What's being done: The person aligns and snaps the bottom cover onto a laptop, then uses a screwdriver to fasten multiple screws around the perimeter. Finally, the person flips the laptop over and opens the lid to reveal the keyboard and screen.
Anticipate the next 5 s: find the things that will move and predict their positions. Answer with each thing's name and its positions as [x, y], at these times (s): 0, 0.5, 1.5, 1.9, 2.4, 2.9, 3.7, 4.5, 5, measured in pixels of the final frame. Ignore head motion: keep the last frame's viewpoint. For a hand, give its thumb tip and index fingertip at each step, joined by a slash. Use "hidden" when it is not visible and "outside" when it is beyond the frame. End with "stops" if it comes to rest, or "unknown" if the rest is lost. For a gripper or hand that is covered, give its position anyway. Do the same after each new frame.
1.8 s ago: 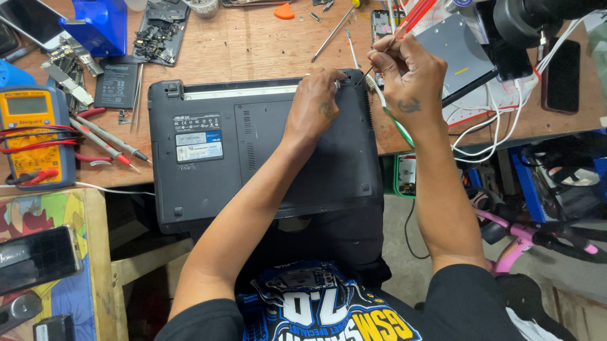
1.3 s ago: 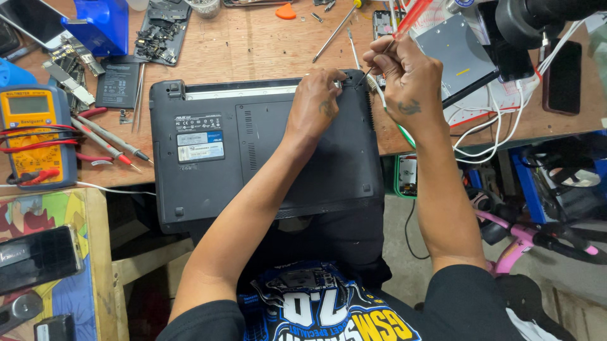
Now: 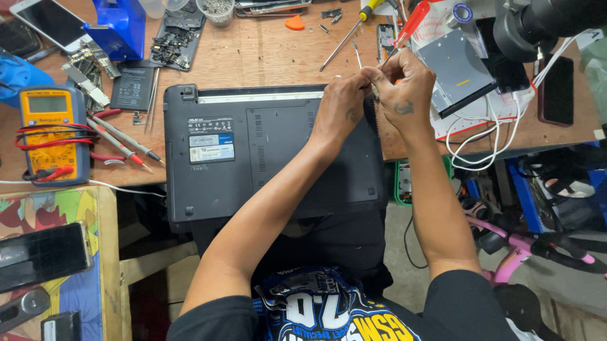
red-handled screwdriver: [398, 45] [402, 49] [396, 57] [395, 51] [398, 49] [406, 51] [399, 49] [401, 57] [407, 49]
right hand: [363, 66]/[382, 71] [397, 39]/[416, 8] [375, 63]/[382, 63] [371, 65]/[377, 62] [368, 58]/[390, 67] [367, 65]/[385, 73] [365, 69]/[378, 71] [395, 24]/[420, 11] [403, 33]/[435, 9]

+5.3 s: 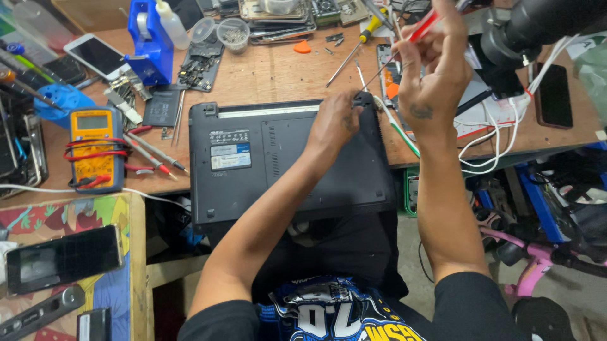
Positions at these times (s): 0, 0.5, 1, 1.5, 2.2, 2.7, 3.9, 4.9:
red-handled screwdriver: [398, 51] [288, 30] [282, 35] [315, 56] [328, 37] [326, 28] [381, 55] [442, 88]
left hand: [358, 106]/[358, 92] [285, 132]/[276, 112] [272, 135]/[270, 118] [284, 123]/[271, 106] [265, 90]/[267, 88] [248, 79]/[253, 72] [307, 106]/[308, 99] [347, 132]/[346, 123]
right hand: [399, 38]/[433, 6] [288, 22]/[297, 9] [282, 25]/[291, 14] [322, 45]/[348, 16] [338, 24]/outside [332, 20]/outside [391, 47]/[442, 20] [468, 82]/[555, 56]

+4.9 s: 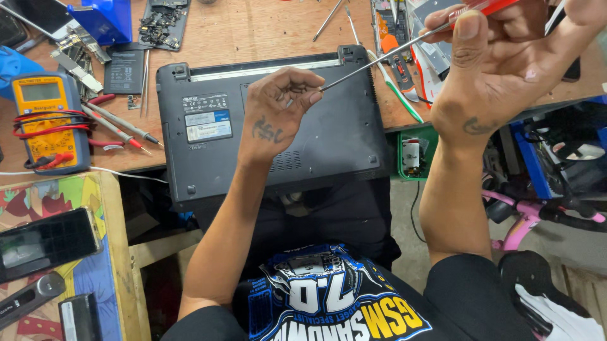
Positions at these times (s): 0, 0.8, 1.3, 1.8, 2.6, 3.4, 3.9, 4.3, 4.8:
red-handled screwdriver: [432, 33] [437, 41] [421, 70] [404, 83] [403, 86] [400, 91] [397, 89] stops
left hand: [324, 93]/[322, 83] [337, 105]/[338, 94] [360, 119]/[372, 98] [354, 122]/[373, 102] [352, 123]/[371, 102] [362, 121]/[370, 116] stops
right hand: [462, 24]/outside [439, 41]/outside [413, 69]/[483, 29] [394, 81]/[442, 45] [393, 87]/[440, 48] [380, 106]/[380, 99] [374, 113]/[375, 101] [366, 106]/[376, 100] [365, 108]/[377, 101]

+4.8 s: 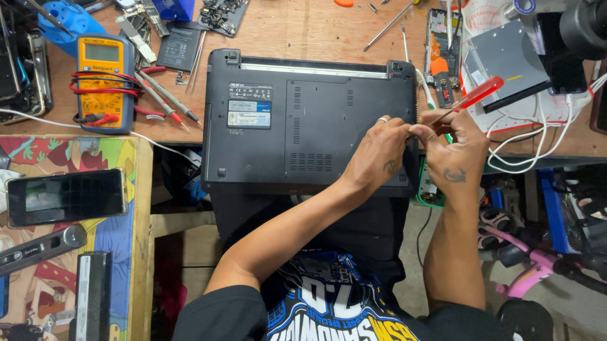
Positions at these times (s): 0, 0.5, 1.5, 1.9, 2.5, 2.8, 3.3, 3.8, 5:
red-handled screwdriver: [452, 110] [456, 108] [461, 105] [446, 110] [459, 106] [454, 107] [457, 107] [443, 98] [407, 50]
left hand: [403, 139]/[411, 134] [403, 139]/[413, 132] [402, 137]/[413, 131] [413, 135]/[410, 131] [408, 136]/[413, 134] [407, 135]/[412, 135] [406, 135]/[411, 135] [405, 134]/[411, 131] [324, 149]/[324, 137]
right hand: [413, 126]/[427, 121] [417, 124]/[430, 126] [420, 120]/[431, 124] [416, 123]/[426, 123] [461, 92]/[483, 65] [453, 102]/[482, 71] [448, 99]/[492, 78] [431, 110]/[454, 95] [409, 61]/[415, 59]

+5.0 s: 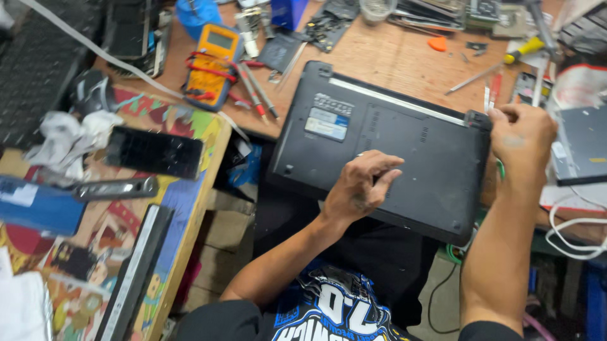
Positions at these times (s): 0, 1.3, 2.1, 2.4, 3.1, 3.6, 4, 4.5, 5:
red-handled screwdriver: [492, 102] hidden [497, 80] stops
long black laptop battery: [136, 273] [126, 292] [279, 201] [382, 152] [403, 75] stops
left hand: [398, 170]/[401, 158] [3, 296]/[4, 287] [227, 247]/[200, 200] [320, 172]/[326, 131] [365, 61]/[353, 36] [352, 55]/[347, 49] [350, 52]/[346, 47] [345, 47]/[346, 46] [345, 48]/[343, 41]
right hand: [493, 113]/[498, 112] [177, 247]/[129, 238] [352, 198]/[345, 162] [429, 177]/[434, 142] [441, 97]/[446, 82] [433, 79]/[432, 78] [433, 84]/[434, 76] [452, 92]/[453, 83] [450, 99]/[460, 77]

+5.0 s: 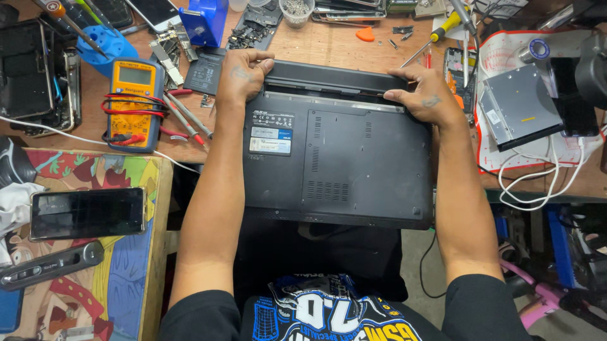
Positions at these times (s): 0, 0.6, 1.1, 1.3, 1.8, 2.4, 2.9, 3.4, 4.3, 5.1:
long black laptop battery: [332, 80] [331, 80] [331, 79] [332, 82] [335, 84] [337, 89] [337, 97] [340, 97] [342, 97] [332, 95]
left hand: [272, 61]/[269, 54] [272, 58]/[268, 59] [269, 58]/[267, 56] [271, 61]/[269, 58] [271, 63]/[269, 61] [272, 66]/[269, 67] [290, 70]/[280, 76] [303, 71]/[290, 82] [306, 70]/[294, 75] [289, 231]/[302, 227]
right hand: [386, 96]/[391, 72] [386, 94]/[392, 70] [384, 94]/[394, 67] [383, 98]/[390, 74] [398, 86]/[399, 75] [386, 115]/[395, 84] [372, 127]/[392, 91] [371, 127]/[392, 93] [373, 121]/[393, 92] [405, 199]/[436, 171]

